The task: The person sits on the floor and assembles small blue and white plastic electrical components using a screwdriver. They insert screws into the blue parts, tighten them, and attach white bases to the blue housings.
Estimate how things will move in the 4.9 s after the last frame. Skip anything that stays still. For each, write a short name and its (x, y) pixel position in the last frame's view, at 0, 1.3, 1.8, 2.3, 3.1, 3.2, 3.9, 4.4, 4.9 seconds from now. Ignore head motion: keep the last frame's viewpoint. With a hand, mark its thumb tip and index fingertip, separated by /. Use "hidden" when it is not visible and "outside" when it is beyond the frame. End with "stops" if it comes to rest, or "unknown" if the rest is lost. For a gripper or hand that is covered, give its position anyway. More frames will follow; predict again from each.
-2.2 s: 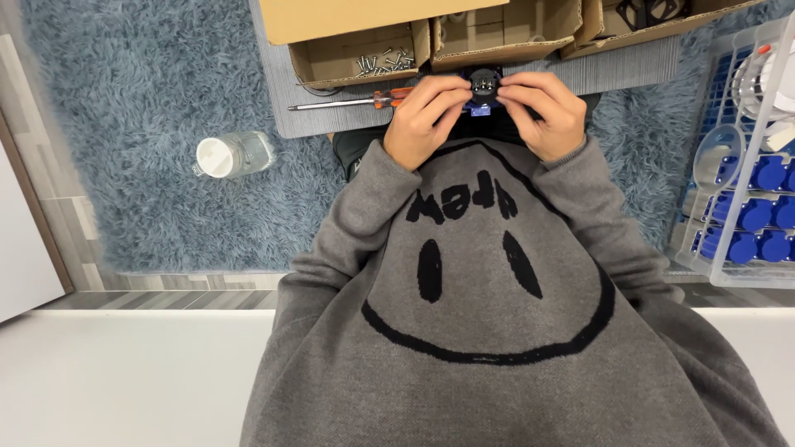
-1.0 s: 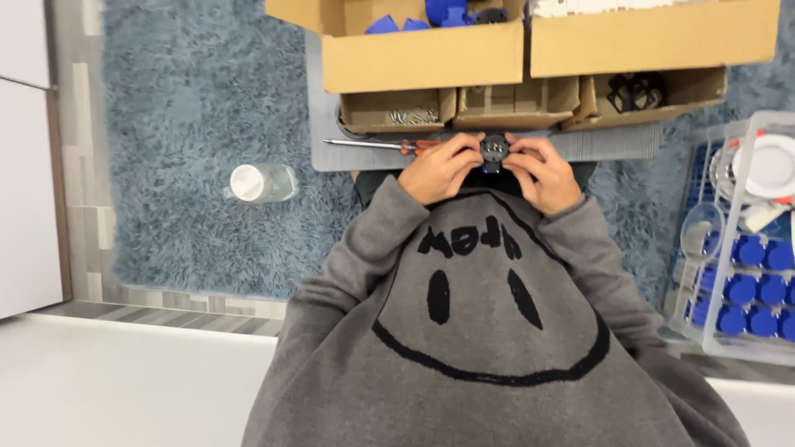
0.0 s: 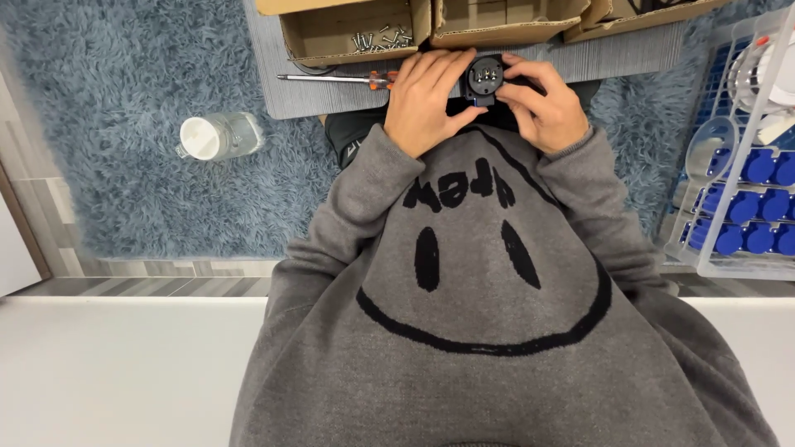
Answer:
blue socket housing with black insert: (484, 79) (479, 111) (461, 103) (449, 98) (410, 104) (408, 101) (448, 125) (474, 125) (473, 117)
white plastic base: hidden hidden hidden hidden (518, 83) (514, 88) (495, 103) (494, 108) (489, 98)
left hand: (480, 106)/(474, 50) (459, 106)/(456, 101) (435, 87)/(439, 101) (453, 139)/(427, 80) (410, 135)/(405, 63) (395, 137)/(405, 61) (474, 157)/(439, 86) (489, 165)/(473, 88) (490, 154)/(476, 79)

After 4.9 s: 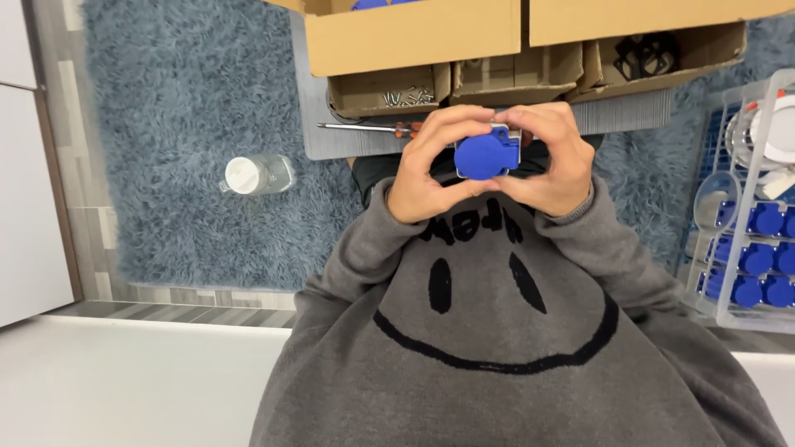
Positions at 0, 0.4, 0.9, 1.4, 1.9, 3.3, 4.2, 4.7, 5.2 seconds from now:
blue socket housing with black insert: (486, 155) (467, 167) (440, 166) (436, 172) (431, 167) (443, 179) (487, 186) (472, 168) (492, 139)
white plastic base: (499, 140) (474, 136) (456, 151) (444, 159) (439, 156) (444, 165) (475, 165) (459, 153) (465, 142)
small translucent plug: hidden hidden hidden hidden (511, 96) (481, 165) hidden hidden hidden
left hand: (500, 187)/(489, 124) (491, 194)/(481, 108) (458, 179)/(454, 133) (462, 178)/(453, 135) (452, 169)/(448, 131) (469, 182)/(463, 137) (509, 188)/(489, 136) (498, 179)/(478, 129) (443, 159)/(433, 130)
right hand: (478, 172)/(508, 112) (467, 182)/(482, 137) (478, 98)/(483, 85) (455, 72)/(473, 87) (505, 138)/(504, 93) (484, 170)/(482, 161) (511, 134)/(500, 152) (500, 159)/(491, 130) (488, 159)/(501, 115)

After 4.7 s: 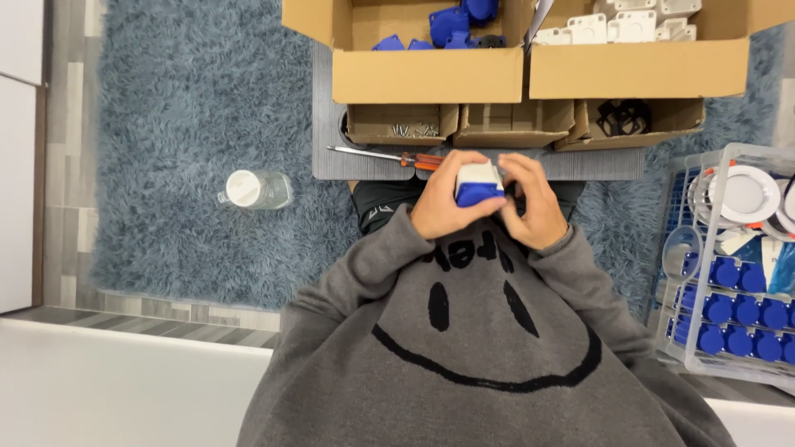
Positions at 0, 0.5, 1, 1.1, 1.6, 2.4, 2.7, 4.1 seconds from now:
blue socket housing with black insert: (478, 194) (498, 170) (494, 158) (494, 158) (494, 158) (489, 167) (491, 156) (497, 157)
white plastic base: (478, 175) (481, 167) (480, 155) (480, 155) (480, 155) (484, 165) (485, 167) (491, 167)
orange-handled screwdriver: (406, 159) (406, 159) (413, 155) (414, 157) (464, 165) (464, 106) (523, 111) (629, 129)
small silver screw: hidden hidden hidden hidden hidden hidden (428, 108) (477, 157)
left hand: (501, 207)/(486, 159) (449, 185)/(442, 157) (417, 161)/(423, 147) (416, 162)/(423, 149) (476, 181)/(477, 166) (494, 179)/(501, 160) (486, 174)/(482, 159) (473, 163)/(471, 157)
right hand: (503, 189)/(498, 162) (491, 188)/(506, 149) (505, 180)/(534, 141) (513, 179)/(543, 141) (484, 187)/(509, 167) (472, 117)/(479, 85) (571, 112)/(613, 86) (696, 122)/(681, 98)

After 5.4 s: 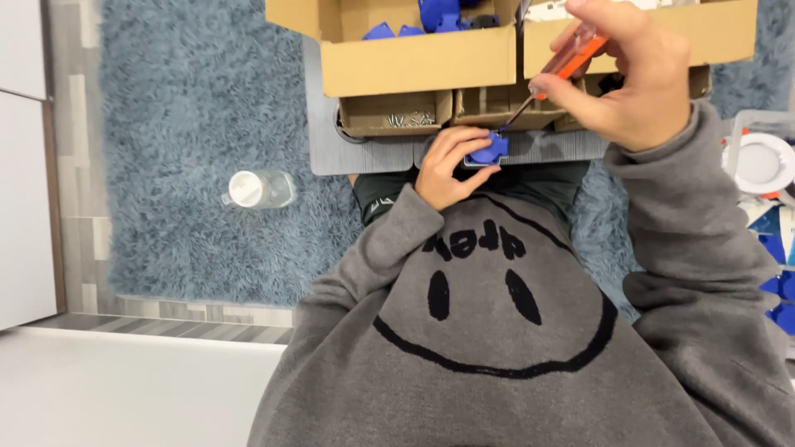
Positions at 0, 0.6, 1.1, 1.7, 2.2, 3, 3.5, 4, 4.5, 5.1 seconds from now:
orange-handled screwdriver: (545, 87) (538, 95) (536, 95) (534, 97) (530, 101) (531, 106) (530, 107) (530, 116) (528, 103) (531, 108)
right hand: (538, 76)/(573, 5) (551, 92)/(547, 5) (503, 89)/(540, 26) (525, 96)/(530, 31) (535, 99)/(549, 71) (524, 97)/(553, 67) (515, 95)/(536, 52) (553, 116)/(533, 62) (519, 89)/(541, 40) (528, 103)/(563, 50)

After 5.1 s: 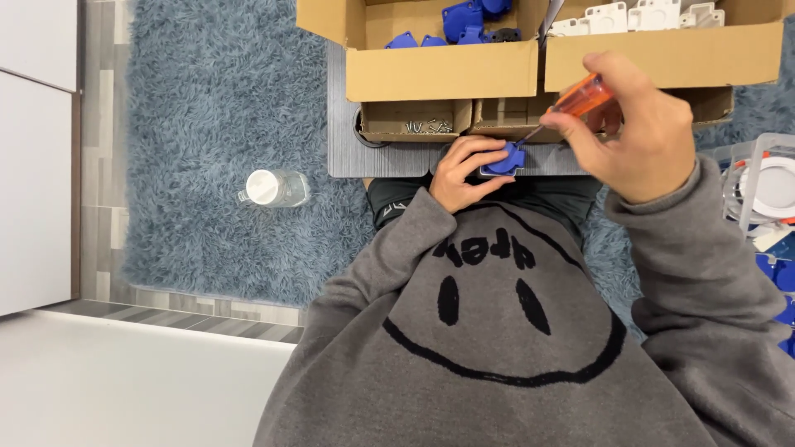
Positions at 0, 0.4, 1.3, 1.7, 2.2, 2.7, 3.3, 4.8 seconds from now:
orange-handled screwdriver: (554, 117) (535, 111) (536, 102) (559, 112) (568, 112) (561, 123) (593, 148) (555, 144)
small silver screw: hidden hidden (443, 105) (443, 115) (444, 116) (452, 120) (491, 163) (503, 175)
left hand: (510, 179)/(506, 154) (510, 179)/(506, 154) (509, 176)/(505, 149) (455, 123)/(439, 102) (449, 121)/(444, 110) (455, 121)/(450, 114) (508, 169)/(500, 146) (504, 172)/(502, 150)
right hand: (551, 111)/(591, 61) (562, 118)/(628, 84) (571, 102)/(620, 85) (608, 107)/(662, 95) (619, 108)/(676, 92) (606, 126)/(667, 113) (639, 146)/(750, 110) (560, 135)/(601, 78)

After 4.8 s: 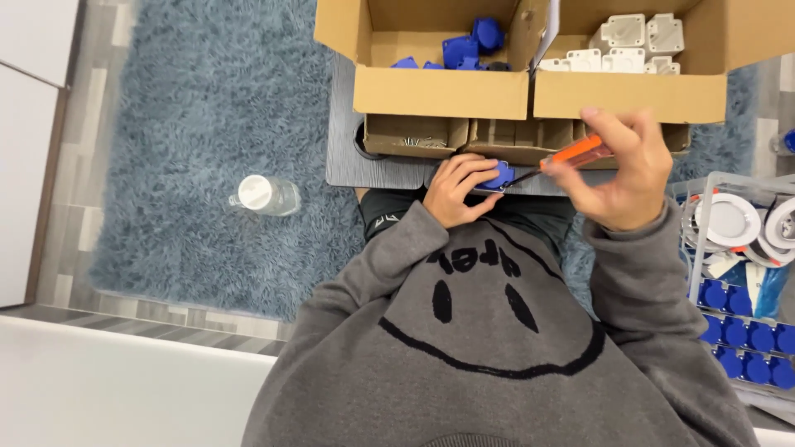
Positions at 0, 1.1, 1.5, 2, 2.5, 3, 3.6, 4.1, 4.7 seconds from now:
right hand: (554, 156)/(591, 108) (550, 167)/(550, 111) (523, 140)/(560, 100) (555, 171)/(552, 112) (530, 149)/(550, 103) (541, 160)/(550, 113) (581, 176)/(564, 108) (533, 160)/(554, 110) (539, 180)/(565, 126)

